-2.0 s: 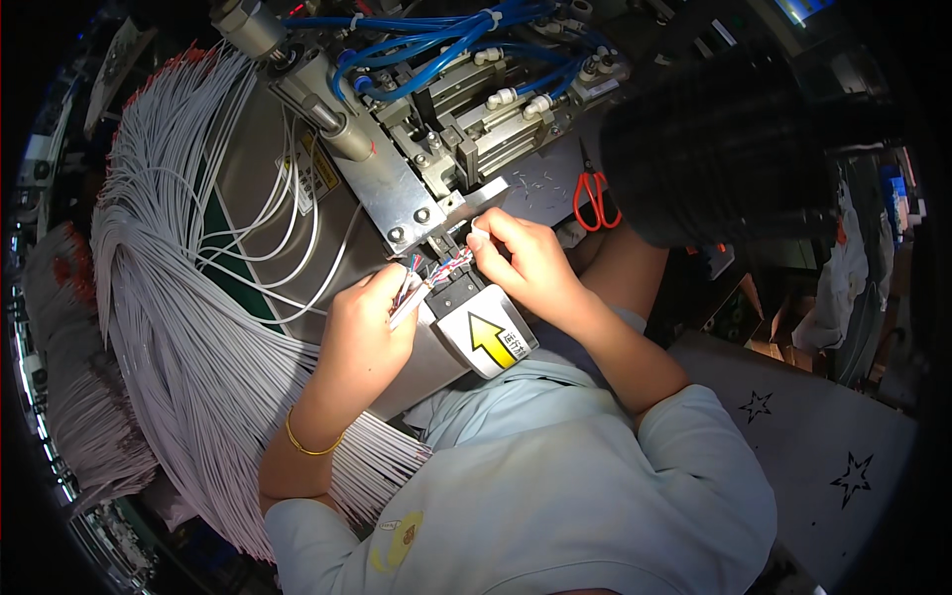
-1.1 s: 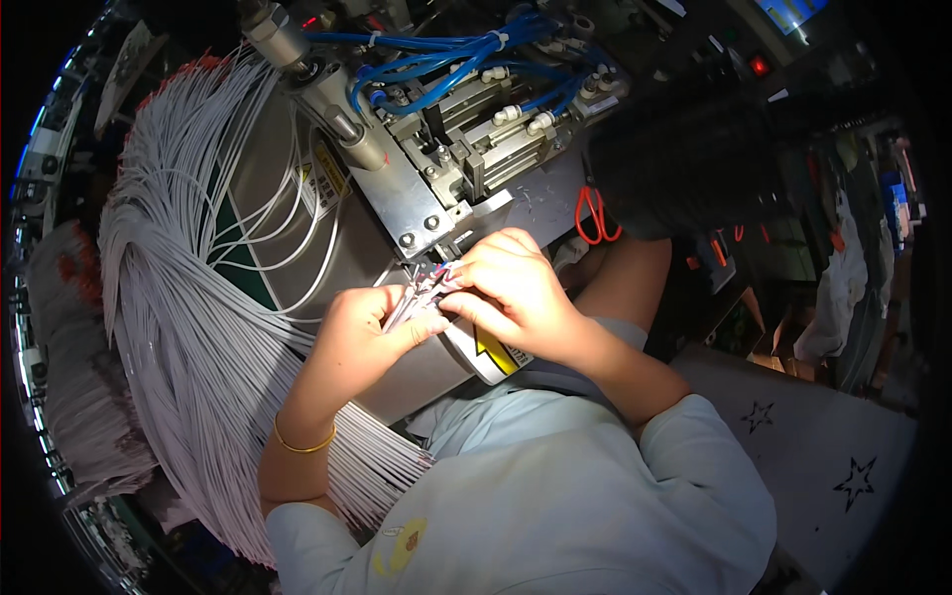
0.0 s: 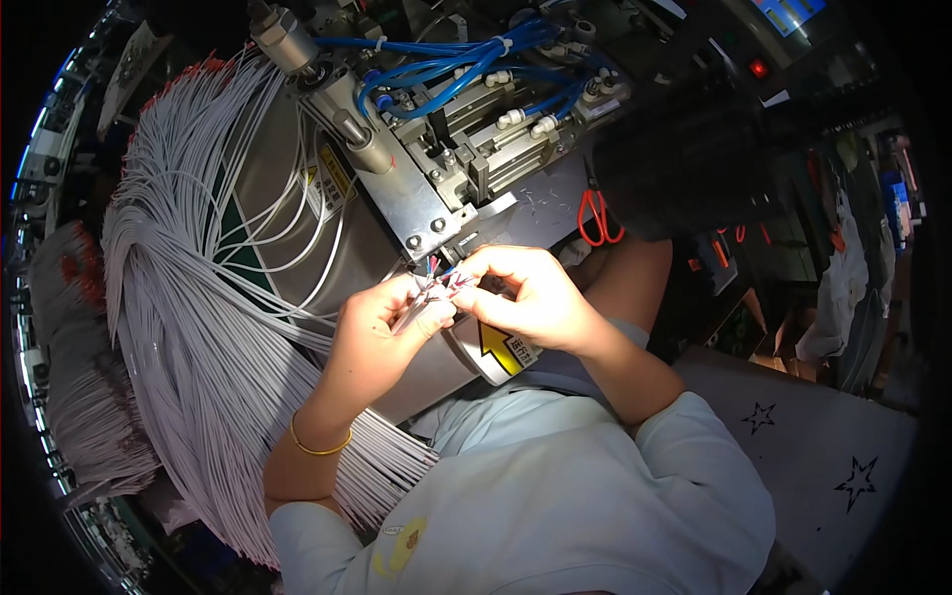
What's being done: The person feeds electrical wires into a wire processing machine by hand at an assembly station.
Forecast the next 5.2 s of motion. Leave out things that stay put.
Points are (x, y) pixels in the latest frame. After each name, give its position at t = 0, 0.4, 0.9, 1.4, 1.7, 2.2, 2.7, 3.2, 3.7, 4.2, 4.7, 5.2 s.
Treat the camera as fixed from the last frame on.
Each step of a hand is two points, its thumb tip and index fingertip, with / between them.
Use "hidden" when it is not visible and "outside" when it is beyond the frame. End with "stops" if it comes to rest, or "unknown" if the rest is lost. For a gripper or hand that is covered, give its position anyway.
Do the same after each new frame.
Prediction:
left hand: (444, 309)/(441, 305) (447, 313)/(441, 305) (447, 319)/(430, 320) (432, 302)/(422, 300) (430, 302)/(414, 304) (424, 299)/(415, 296) (448, 314)/(442, 314) (451, 313)/(441, 315) (444, 313)/(442, 311) (431, 305)/(418, 305) (425, 307)/(421, 299) (430, 309)/(418, 320)
right hand: (459, 309)/(455, 294) (465, 308)/(460, 295) (468, 319)/(470, 298) (487, 259)/(494, 262) (479, 255)/(492, 262) (482, 266)/(488, 267) (460, 300)/(463, 287) (461, 307)/(462, 298) (466, 291)/(472, 288) (482, 256)/(494, 264) (483, 255)/(490, 253) (475, 272)/(483, 265)

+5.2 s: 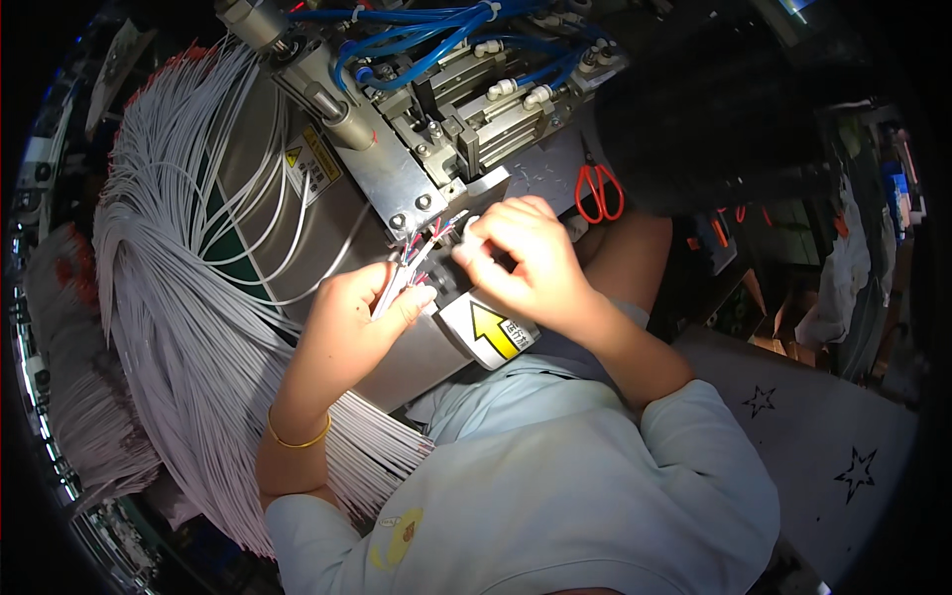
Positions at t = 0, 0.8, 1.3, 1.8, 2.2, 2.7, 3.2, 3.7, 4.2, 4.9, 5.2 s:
handful of white cables with colored wire ends: (397, 283) (401, 292) (411, 300) (398, 280) (407, 287) (397, 279) (401, 291) (402, 292) (403, 291) (408, 287) (404, 282)
left hand: (420, 293)/(408, 305) (422, 298)/(406, 296) (439, 298)/(430, 297) (411, 286)/(400, 283) (411, 285)/(399, 287) (417, 281)/(409, 287) (432, 292)/(423, 300) (441, 297)/(428, 307) (435, 293)/(428, 298) (418, 287)/(402, 290) (414, 283)/(399, 280)
right hand: (466, 252)/(475, 245) (441, 292)/(453, 281) (458, 289)/(460, 280) (483, 232)/(493, 238) (470, 235)/(483, 243) (475, 243)/(487, 244) (455, 283)/(460, 270) (455, 292)/(448, 287) (461, 290)/(468, 282) (471, 235)/(483, 240) (474, 230)/(484, 231)

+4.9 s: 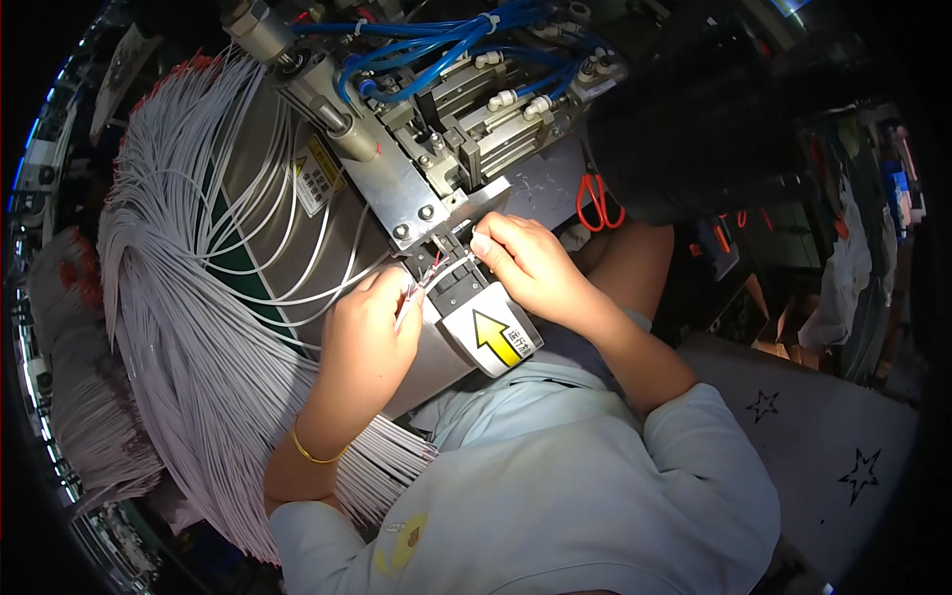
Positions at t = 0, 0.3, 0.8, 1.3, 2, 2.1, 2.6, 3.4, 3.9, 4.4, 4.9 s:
left hand: (422, 296)/(406, 299) (418, 291)/(403, 289) (427, 298)/(424, 297) (441, 303)/(438, 306) (436, 301)/(434, 305) (439, 301)/(435, 304) (423, 296)/(412, 292) (426, 293)/(417, 294) (422, 291)/(416, 289) (450, 306)/(455, 280) (438, 295)/(436, 277)
right hand: (474, 244)/(486, 249) (477, 239)/(487, 240) (477, 251)/(485, 249) (452, 300)/(455, 289) (457, 279)/(465, 274) (453, 284)/(459, 281) (480, 247)/(485, 247) (483, 245)/(485, 242) (488, 246)/(492, 244) (477, 244)/(485, 240) (478, 254)/(487, 243)

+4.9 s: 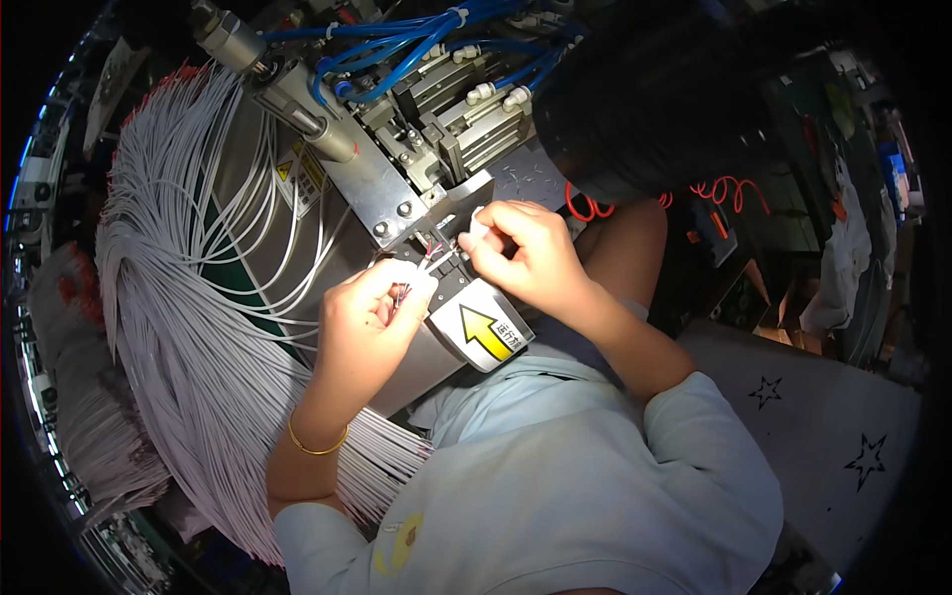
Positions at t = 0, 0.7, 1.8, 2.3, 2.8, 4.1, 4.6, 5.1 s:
handful of white cables with colored wire ends: (405, 290) (400, 306) (404, 308) (401, 303) (405, 295) (421, 280) (411, 267) (384, 267)
left hand: (427, 291)/(424, 273) (435, 297)/(438, 300) (438, 298)/(438, 294) (426, 295)/(426, 297) (421, 293)/(413, 292) (452, 305)/(443, 289) (447, 295)/(445, 270) (421, 281)/(407, 293)
right hand: (466, 248)/(475, 237) (455, 291)/(454, 281) (456, 287)/(454, 280) (455, 278)/(462, 275) (464, 236)/(479, 246) (464, 236)/(471, 233) (463, 245)/(473, 243) (450, 391)/(470, 384)

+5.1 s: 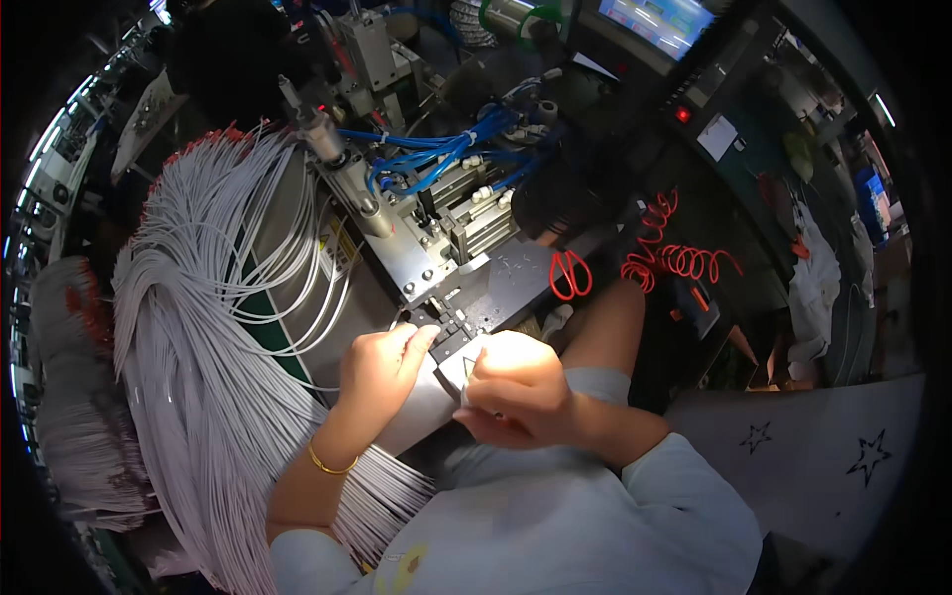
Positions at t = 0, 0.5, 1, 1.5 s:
handful of white cables with colored wire ends: (402, 323) (404, 314) (414, 338) (408, 336)
left hand: (432, 335)/(419, 347) (432, 323)/(416, 335) (437, 331)/(422, 339) (434, 335)/(434, 333)
right hand: (456, 407)/(472, 400) outside outside (459, 333)/(461, 326)

